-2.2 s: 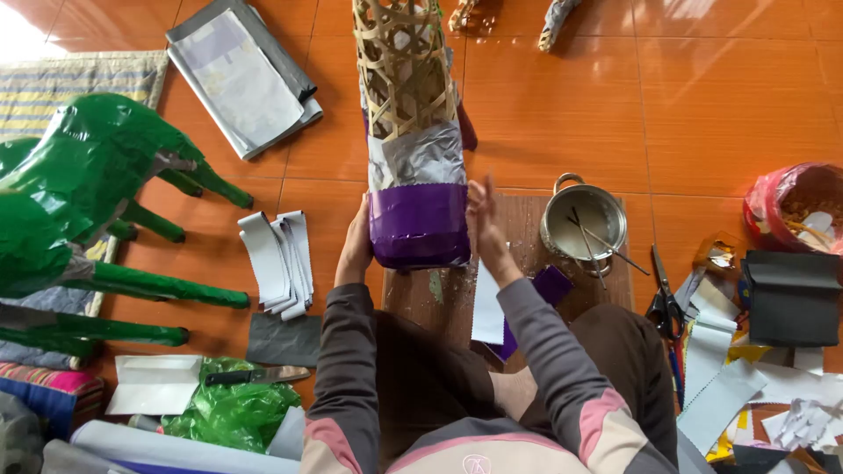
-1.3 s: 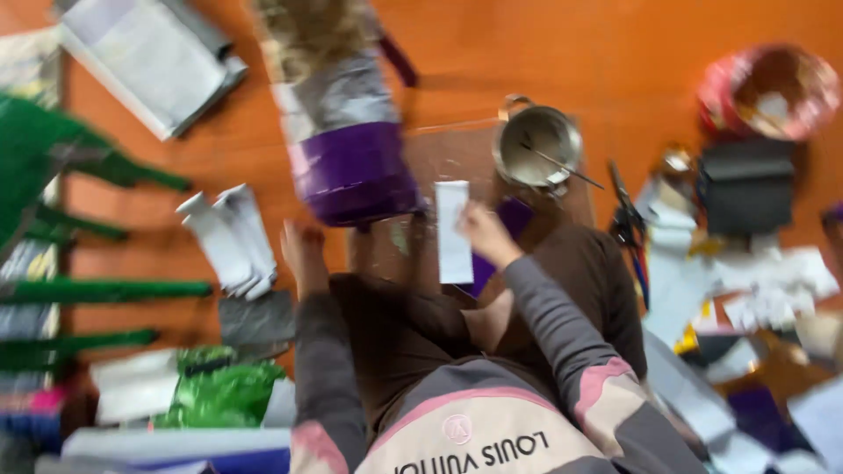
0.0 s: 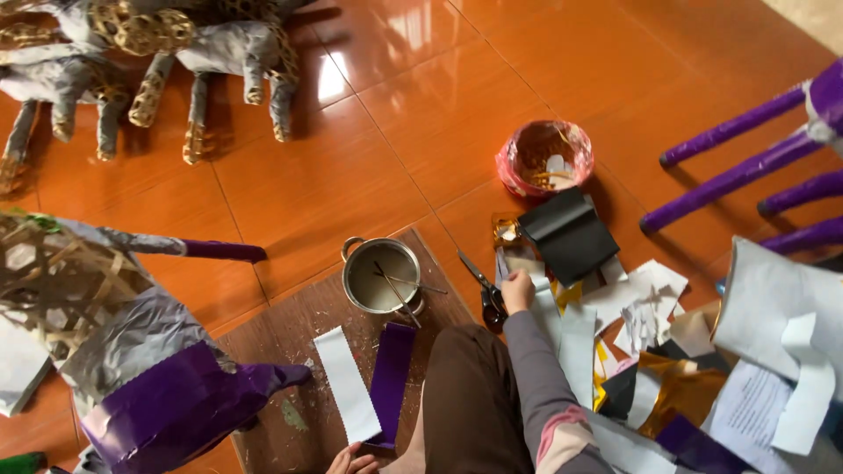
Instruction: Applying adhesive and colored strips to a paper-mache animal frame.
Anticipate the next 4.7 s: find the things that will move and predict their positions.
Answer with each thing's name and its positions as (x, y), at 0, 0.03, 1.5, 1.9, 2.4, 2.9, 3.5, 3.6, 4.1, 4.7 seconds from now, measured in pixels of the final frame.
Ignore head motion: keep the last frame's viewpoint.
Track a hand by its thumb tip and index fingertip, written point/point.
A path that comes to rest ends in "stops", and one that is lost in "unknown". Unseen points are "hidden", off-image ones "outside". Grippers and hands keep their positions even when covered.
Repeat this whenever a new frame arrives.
grey paper square: (508, 267) (508, 267) (327, 398) (309, 394) (314, 417) (306, 403) (317, 393) (310, 395) (297, 372) (291, 368)
wooden glue stick: (399, 296) (399, 296) (399, 296) (399, 296) (374, 267) (363, 317) (367, 371) (366, 358) (348, 414) (366, 368)
left hand: (347, 441)/(360, 431) (347, 441)/(360, 431) (308, 398)/(311, 380) (298, 401)/(304, 389) (295, 420)/(297, 398) (294, 417)/(287, 385) (304, 417)/(294, 377) (297, 419)/(288, 378) (261, 391)/(277, 369) (256, 385)/(273, 355)
right hand: (502, 278)/(508, 278) (506, 278)/(511, 276) (351, 382)/(350, 376) (309, 425)/(301, 410) (392, 291)/(387, 274) (382, 331)/(371, 333) (389, 411)/(377, 399) (405, 393)/(395, 379) (397, 424)/(388, 415) (398, 397)/(392, 381)

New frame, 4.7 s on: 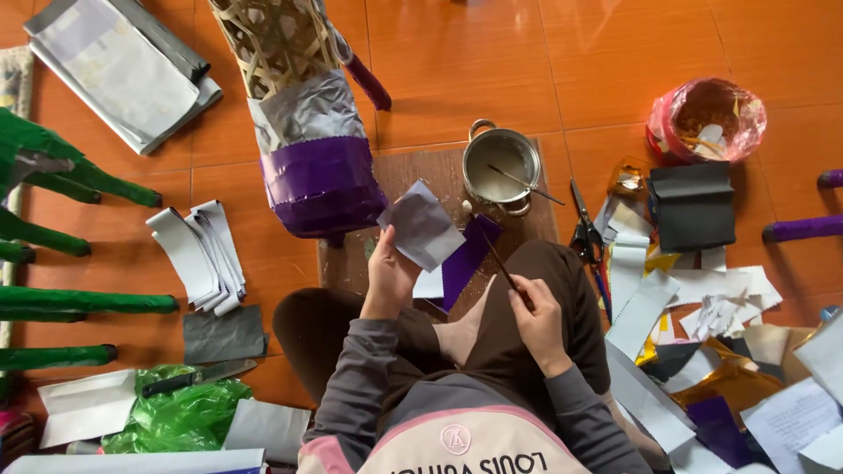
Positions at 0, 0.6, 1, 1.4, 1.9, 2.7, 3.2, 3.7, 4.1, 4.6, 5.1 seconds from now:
grey paper square: (421, 226) (427, 240) (414, 216) (413, 220) (427, 237) (432, 243) (423, 240) (424, 240) (425, 243) (435, 247) (375, 72)
wooden glue stick: (495, 254) (492, 216) (458, 279) (473, 289) (434, 251) (512, 174) (519, 187) stops
left hand: (389, 227)/(409, 208) (398, 234)/(415, 215) (383, 216)/(406, 202) (384, 218)/(405, 204) (380, 223)/(422, 209) (404, 224)/(416, 209) (398, 227)/(426, 218) (407, 233)/(433, 244) (410, 235)/(430, 224) (405, 241)/(402, 226) (348, 121)/(308, 57)
right hand: (509, 292)/(509, 277) (513, 262)/(510, 246) (498, 311)/(487, 294) (511, 321)/(501, 306) (479, 284)/(472, 265) (527, 201)/(528, 197) (426, 267)/(430, 236) (429, 258)/(432, 249) (435, 256)/(439, 253) (466, 226)/(455, 229) (382, 73)/(373, 86)

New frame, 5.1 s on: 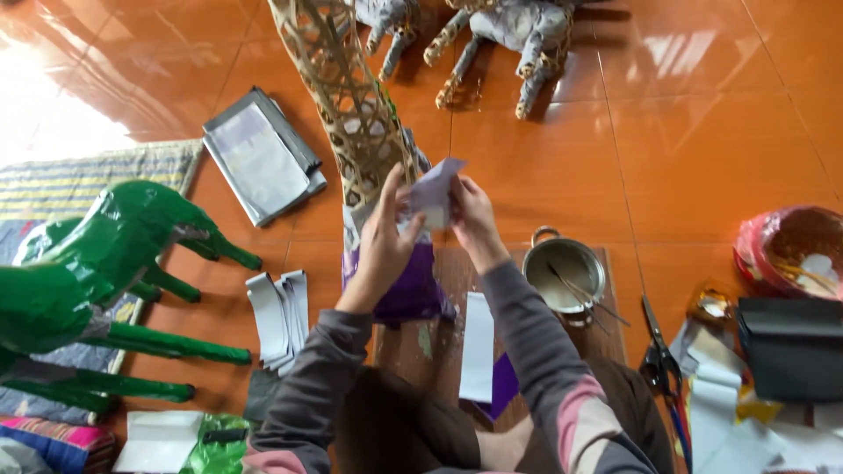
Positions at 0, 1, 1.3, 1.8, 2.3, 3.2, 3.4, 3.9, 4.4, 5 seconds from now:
grey paper square: (432, 192) (422, 160) (421, 161) (413, 156) (404, 144) (412, 201) stops
wooden glue stick: (572, 292) (572, 292) (572, 292) (572, 292) (572, 292) (572, 292) (572, 292) (572, 292) (572, 292) (599, 280)
purple paper strip with white back: (477, 346) (477, 346) (477, 346) (477, 346) (477, 346) (477, 346) (477, 346) (498, 362) (502, 344) (509, 344)
left hand: (419, 216)/(394, 168) (416, 190)/(409, 165) (416, 193)/(410, 166) (418, 198)/(412, 162) (416, 200)/(407, 154) (397, 210)/(403, 163) (440, 296)/(447, 283) (475, 399)/(480, 393) (492, 380)/(500, 384) (504, 391)/(505, 382)
right hand: (457, 175)/(449, 185) (420, 171)/(419, 168) (420, 182)/(417, 180) (422, 157)/(418, 164) (413, 143)/(413, 151) (460, 255)/(449, 246) (500, 349)/(493, 344) (511, 396)/(511, 387) (511, 395)/(509, 393) (633, 319)/(621, 296)

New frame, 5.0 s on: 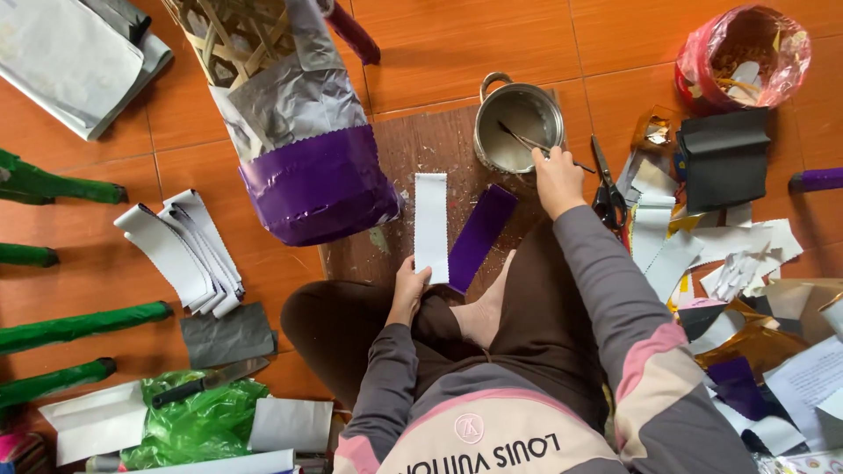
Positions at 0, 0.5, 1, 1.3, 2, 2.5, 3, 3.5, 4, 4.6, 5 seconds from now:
wooden glue stick: (526, 142) (477, 183) (435, 222) (425, 220) (440, 291) (464, 276) (426, 217) (441, 205) (423, 209) (448, 292) (450, 297)
right hand: (547, 171)/(536, 149) (504, 227)/(496, 216) (473, 260)/(472, 241) (465, 255)/(459, 235) (488, 323)/(481, 312) (510, 314)/(505, 300) (463, 254)/(451, 231) (474, 238)/(469, 219) (470, 242)/(451, 222) (489, 325)/(481, 309) (499, 326)/(480, 310)

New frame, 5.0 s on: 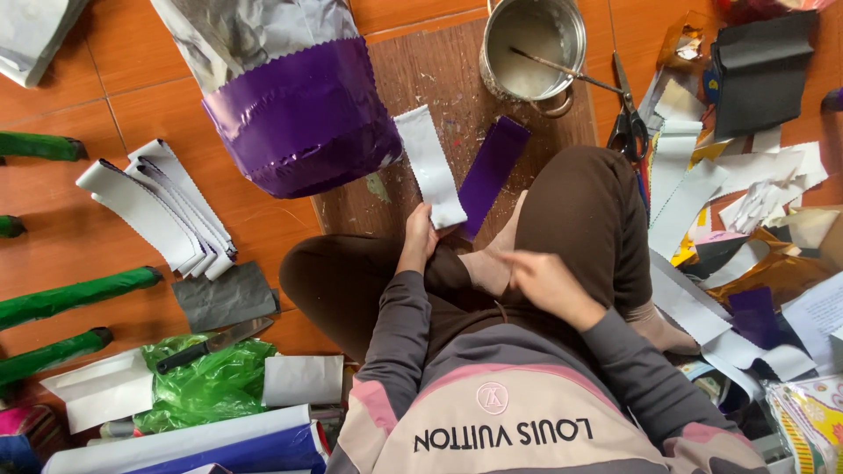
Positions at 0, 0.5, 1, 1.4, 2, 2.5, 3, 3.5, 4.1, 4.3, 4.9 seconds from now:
wooden glue stick: (477, 242) (541, 99) (522, 115) stops
purple paper strip with white back: (429, 167) (429, 186) (411, 212) (401, 224) (215, 61) (251, 71) (251, 74) (247, 78) (250, 76) (255, 82) (262, 53)
purple paper strip with white back: (491, 175) (491, 175) (491, 175) (491, 175) (491, 175) (491, 175) (491, 175) (491, 175) (491, 175) (491, 175) (470, 172)
left hand: (429, 201)/(438, 196) (424, 212)/(438, 206) (406, 211)/(381, 183) (355, 236)/(350, 222) (122, 104)/(147, 103) (187, 110)/(177, 79) (178, 128)/(185, 85) (182, 127)/(188, 84) (195, 134)/(202, 100) (193, 134)/(195, 96) (383, 222)/(392, 215)
right hand: (521, 269)/(499, 254) (506, 163)/(510, 163) (425, 221)/(423, 217) (468, 181)/(458, 185) (351, 4)/(337, 28) (340, 32)/(334, 61) (342, 48)/(320, 31) (353, 69)/(345, 6) (346, 74)/(331, 21) (351, 72)/(335, 28) (441, 229)/(438, 220)

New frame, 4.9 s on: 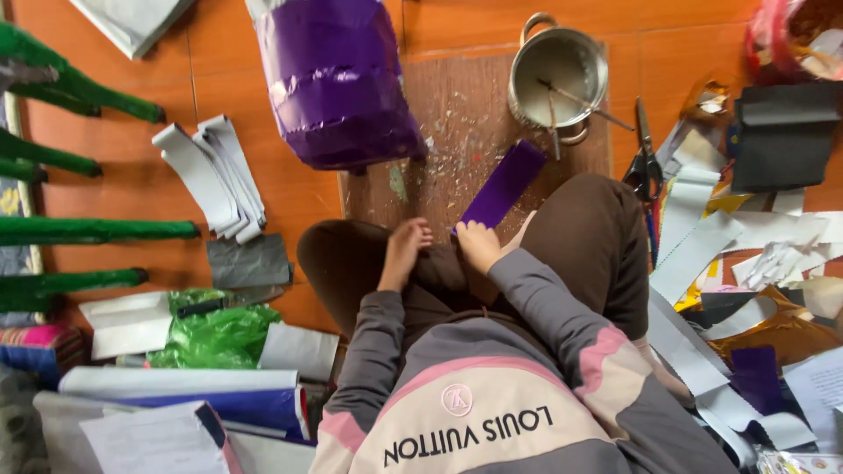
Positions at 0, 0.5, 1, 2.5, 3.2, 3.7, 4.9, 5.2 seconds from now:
wooden glue stick: (553, 122) (553, 122) (547, 140) (557, 123) (538, 132) (525, 132) (471, 256) (479, 258)
purple paper strip with white back: (502, 188) (497, 213) stops
purple paper strip with white back: hidden (492, 202) (467, 193) (472, 211) (465, 180) (457, 188) stops
left hand: (413, 223)/(422, 219) (472, 230)/(468, 218) (457, 218)/(447, 206) (445, 204)/(465, 204) (443, 211)/(436, 201) (449, 226)/(449, 211) (447, 212)/(457, 210) (445, 214)/(455, 212)
right hand: (466, 241)/(464, 232) (530, 159)/(532, 144) (544, 162)/(550, 146) (491, 192)/(486, 179) (553, 168)/(553, 154) (545, 183)/(534, 174) (500, 282)/(500, 280) (514, 285)/(511, 281)

